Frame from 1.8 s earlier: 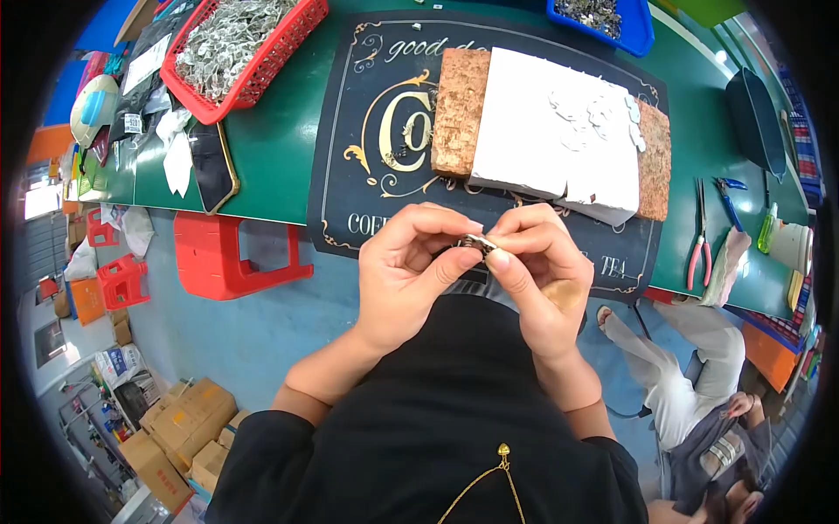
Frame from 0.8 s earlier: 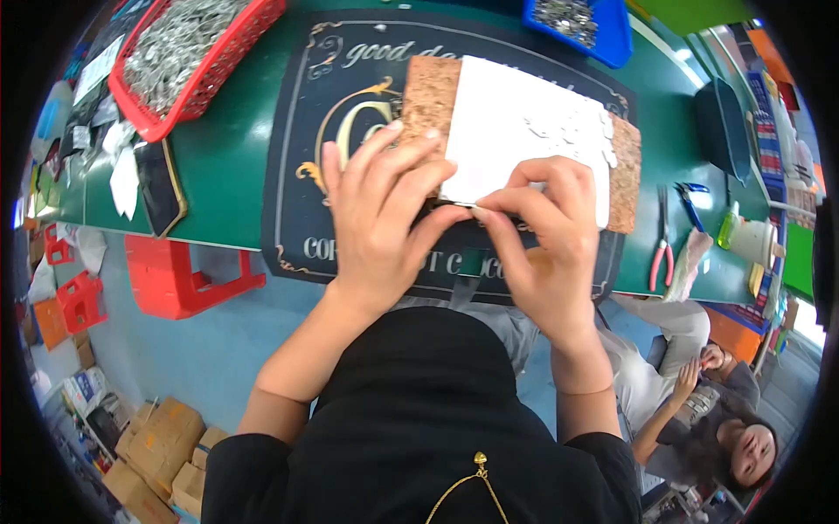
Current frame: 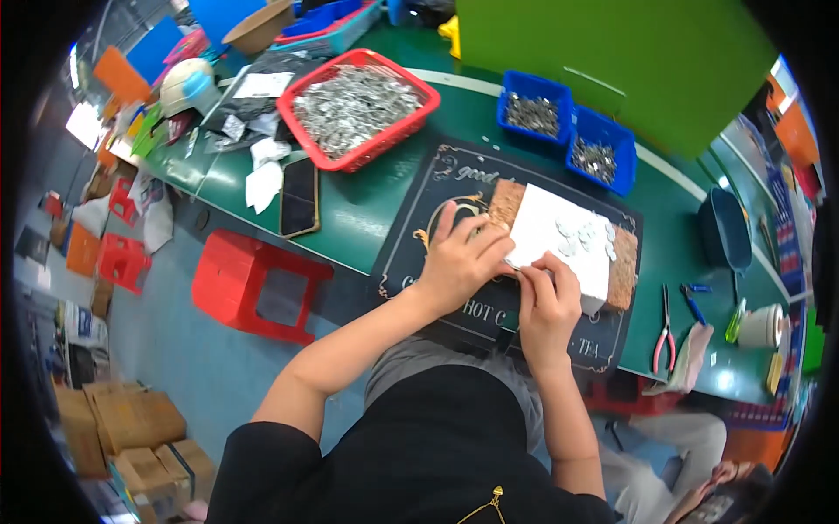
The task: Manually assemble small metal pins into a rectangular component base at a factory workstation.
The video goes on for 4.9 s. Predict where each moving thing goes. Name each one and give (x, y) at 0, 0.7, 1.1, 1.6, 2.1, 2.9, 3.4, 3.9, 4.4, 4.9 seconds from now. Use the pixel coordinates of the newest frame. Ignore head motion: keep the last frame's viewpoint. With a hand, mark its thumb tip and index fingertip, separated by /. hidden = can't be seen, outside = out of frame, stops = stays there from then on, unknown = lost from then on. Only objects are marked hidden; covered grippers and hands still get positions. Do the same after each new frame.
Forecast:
flat silver metal base plate: hidden hidden hidden hidden (548, 268) (530, 274) (528, 285) (535, 289) (538, 290) (524, 292)
small metal clip: hidden hidden hidden hidden (620, 305) (536, 280) (535, 290) hidden hidden hidden
left hand: (504, 266)/(506, 242) (335, 129)/(329, 117) (514, 212)/(513, 207) (588, 245)/(605, 245) (540, 267)/(552, 253) (521, 273)/(531, 265) (525, 293)/(526, 267) (525, 301)/(540, 273) (518, 299)/(535, 277) (517, 291)/(524, 281)
right hand: (526, 276)/(529, 271) (621, 305)/(630, 288) (629, 292)/(637, 274) (643, 293)/(644, 283) (624, 310)/(622, 297) (543, 277)/(531, 272) (531, 292)/(538, 281) (532, 289)/(544, 285) (529, 293)/(543, 282) (517, 307)/(528, 292)

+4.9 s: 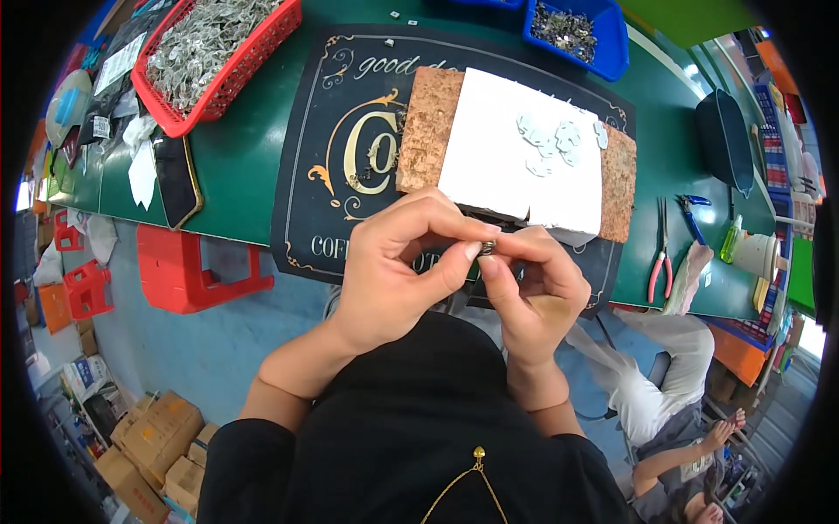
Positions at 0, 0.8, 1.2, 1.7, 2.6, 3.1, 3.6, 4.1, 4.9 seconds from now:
pink-handled needle-nose pliers: (662, 254) (662, 254) (662, 254) (662, 254) (662, 254) (662, 254) (662, 254) (674, 261) (573, 280)
flat silver metal base plate: (485, 246) (476, 262) (448, 282) (436, 296) (452, 289) (528, 249) (551, 230) (552, 235) (513, 224)
left hand: (473, 248)/(482, 235) (461, 264)/(465, 252) (437, 286)/(441, 270) (428, 300)/(429, 279) (442, 291)/(445, 273) (500, 247)/(522, 241) (523, 224)/(544, 216) (540, 241)/(543, 228) (501, 227)/(504, 213)
right hand: (477, 262)/(490, 241) (473, 278)/(483, 265) (449, 299)/(455, 287) (446, 308)/(452, 298) (452, 309)/(463, 292) (526, 266)/(543, 214) (658, 251)/(667, 235) (672, 269)/(673, 257) (575, 295)/(577, 269)

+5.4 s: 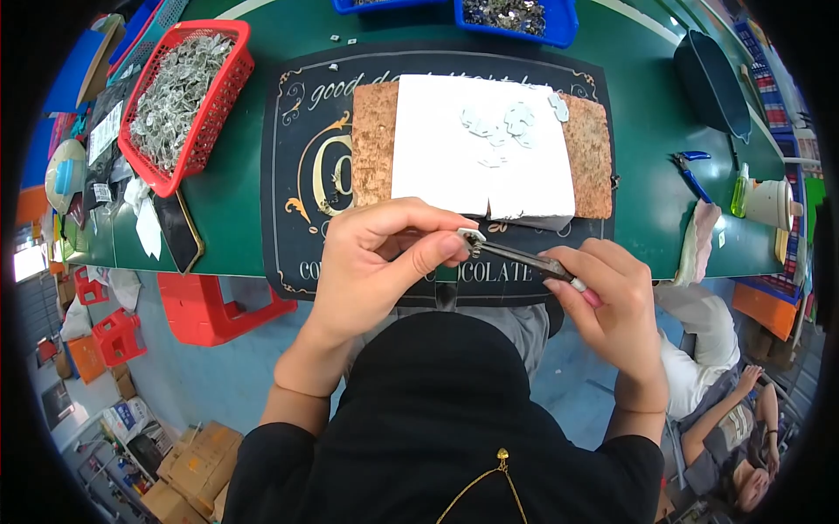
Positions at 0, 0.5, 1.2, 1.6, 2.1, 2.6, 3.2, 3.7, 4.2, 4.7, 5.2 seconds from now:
pink-handled needle-nose pliers: (556, 270) (556, 279) (654, 208) stops
flat silver metal base plate: (471, 236) (478, 250) (436, 250) (462, 255) (471, 265) (456, 280) (452, 257) (436, 211) (419, 205) (439, 248) (429, 252)
left hand: (458, 237)/(465, 222) (463, 248)/(472, 238) (425, 251)/(425, 235) (450, 262)/(452, 252) (458, 281)/(459, 267) (441, 280)/(440, 272) (442, 267)/(438, 251) (430, 212)/(420, 170) (388, 206)/(373, 166) (331, 206)/(320, 188) (323, 231)/(324, 210)
right hand: (553, 284)/(554, 258) (554, 294)/(551, 277) (546, 251)/(548, 229) (505, 264)/(505, 251) (479, 276)/(490, 236) (460, 291)/(466, 274) (455, 265)/(462, 257) (454, 211)/(451, 208) (441, 202)/(442, 194) (458, 250)/(443, 240) (433, 260)/(436, 249)

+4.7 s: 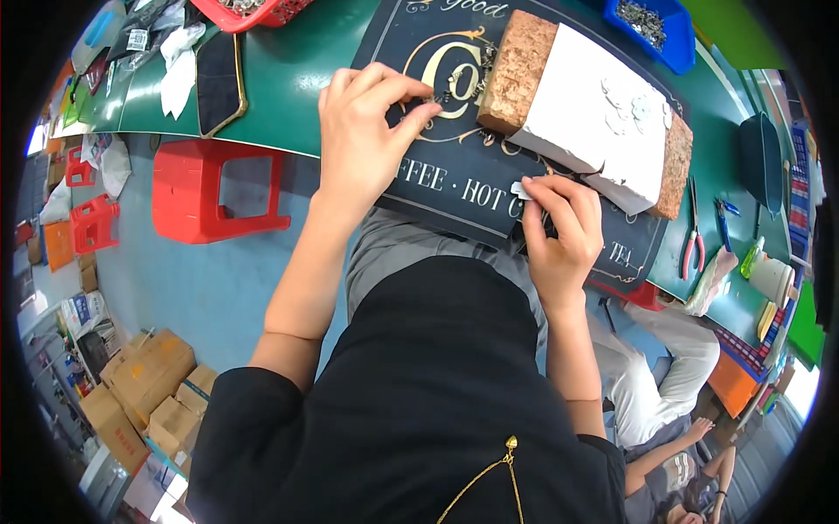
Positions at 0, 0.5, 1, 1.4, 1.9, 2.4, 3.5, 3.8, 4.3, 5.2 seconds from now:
flat silver metal base plate: (520, 191) (522, 188) (505, 162) (492, 174) (492, 166) (503, 167) (545, 137) (530, 147) hidden hidden
left hand: (423, 109)/(420, 87) (428, 124)/(434, 104) (489, 183)/(475, 157) (486, 186)/(461, 174) (482, 169)/(467, 161) (492, 174)/(486, 148) (525, 142)/(524, 108) (513, 148)/(523, 130) outside (571, 98)/(571, 83)
right hand: (535, 200)/(531, 184) (522, 198)/(530, 188) (516, 178)/(514, 165) (502, 189)/(497, 172) (493, 185)/(501, 168) (509, 184)/(519, 173) (555, 149)/(562, 141) (543, 160)/(558, 153) (676, 225)/(687, 215) (684, 210)/(692, 196)

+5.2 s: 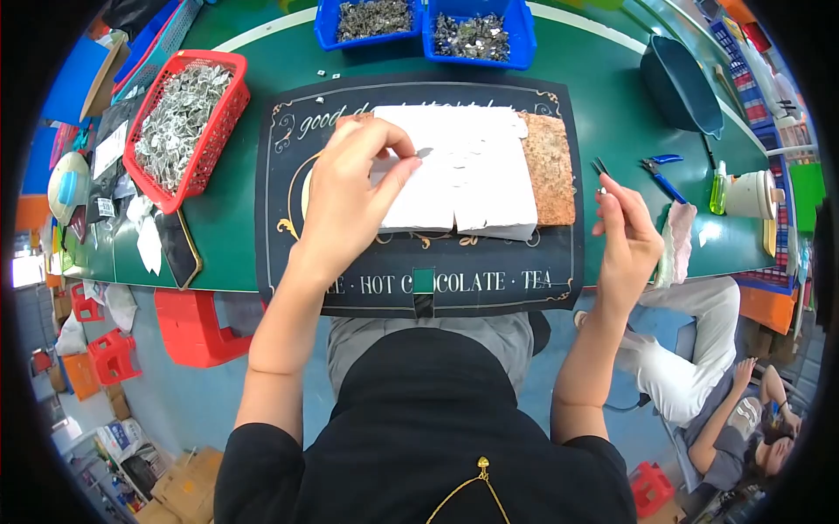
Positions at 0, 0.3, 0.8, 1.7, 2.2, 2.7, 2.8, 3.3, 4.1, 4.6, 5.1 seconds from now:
flat silver metal base plate: (421, 153) (413, 198) (408, 229) (388, 254) (372, 277) (401, 229) (403, 228) (394, 222) (363, 251) stops
small metal clip: (602, 191) (452, 222) (419, 234) hidden hidden hidden hidden hidden hidden hidden hidden
left hand: (414, 167)/(404, 156) (411, 206)/(400, 187) (405, 245)/(395, 229) (381, 263)/(371, 256) (371, 279)/(356, 268) (401, 239)/(383, 197) (402, 234)/(385, 194) (369, 228)/(351, 187) (327, 263)/(325, 240) (351, 268)/(336, 255) (356, 260)/(346, 257)
right hand: (592, 200)/(597, 179) (463, 230)/(467, 202) (425, 236)/(422, 200) (399, 254)/(389, 232) (380, 287)/(381, 267) (421, 235)/(422, 231) (423, 232)/(422, 228) (415, 220)/(414, 214) (369, 271)/(363, 247) (374, 266)/(367, 247) (371, 263)/(365, 249)

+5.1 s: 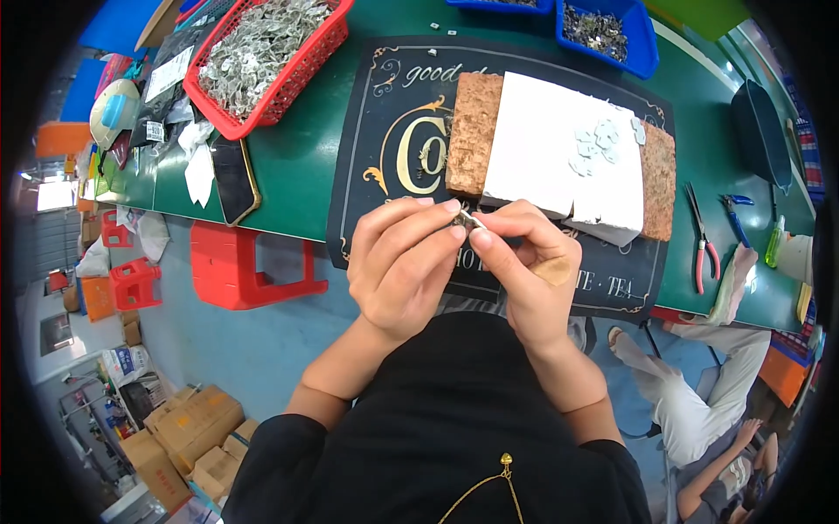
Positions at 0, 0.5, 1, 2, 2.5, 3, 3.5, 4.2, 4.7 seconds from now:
flat silver metal base plate: (471, 219) (471, 217) (465, 245) (494, 204) (496, 187) hidden hidden hidden hidden
small metal clip: hidden hidden hidden hidden hidden hidden (651, 240) (676, 247) (672, 252)
left hand: (457, 228)/(457, 223) (458, 219)/(457, 209) (460, 246)/(450, 229) (487, 213)/(481, 173) (489, 196)/(481, 171) (236, 94)/(226, 83) (522, 162)/(531, 148) (440, 68)/(446, 54) (246, 59)/(237, 49)
right hand: (475, 235)/(472, 218) (472, 238)/(474, 220) (477, 259)/(481, 245) (517, 218)/(519, 205) (516, 200)/(519, 190) (657, 251)/(672, 229) (652, 243)/(657, 237) (681, 252)/(680, 243) (671, 259)/(680, 244)

